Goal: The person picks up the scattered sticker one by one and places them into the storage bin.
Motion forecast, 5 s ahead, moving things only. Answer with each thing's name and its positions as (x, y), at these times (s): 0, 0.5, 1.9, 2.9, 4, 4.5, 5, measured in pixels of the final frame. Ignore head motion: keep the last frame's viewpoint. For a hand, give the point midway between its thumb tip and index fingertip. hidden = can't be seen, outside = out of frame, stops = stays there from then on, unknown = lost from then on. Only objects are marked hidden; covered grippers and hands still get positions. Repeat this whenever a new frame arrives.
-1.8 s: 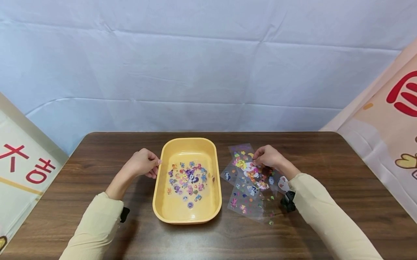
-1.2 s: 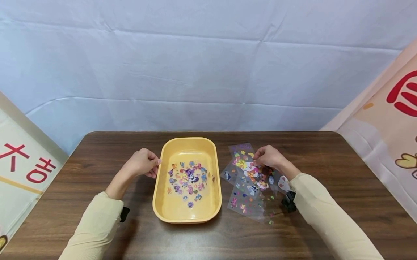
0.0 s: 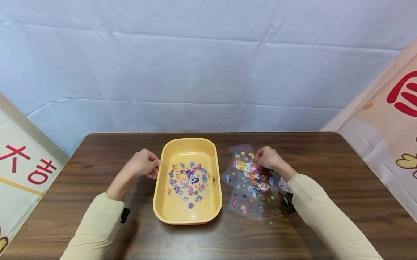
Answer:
clear sticker sheet with yellow, pink and blue ponies: (247, 175) (247, 174) (242, 171) (244, 169) (251, 165) stops
right hand: (260, 163) (261, 164) (261, 164) (264, 163) (274, 160) stops

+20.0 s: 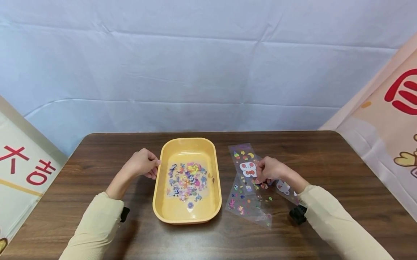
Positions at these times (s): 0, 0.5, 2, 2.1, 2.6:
clear sticker sheet with small pink and green stickers: (250, 201) (250, 196) (250, 192) stops
right hand: (263, 180) (264, 178) (272, 181) stops

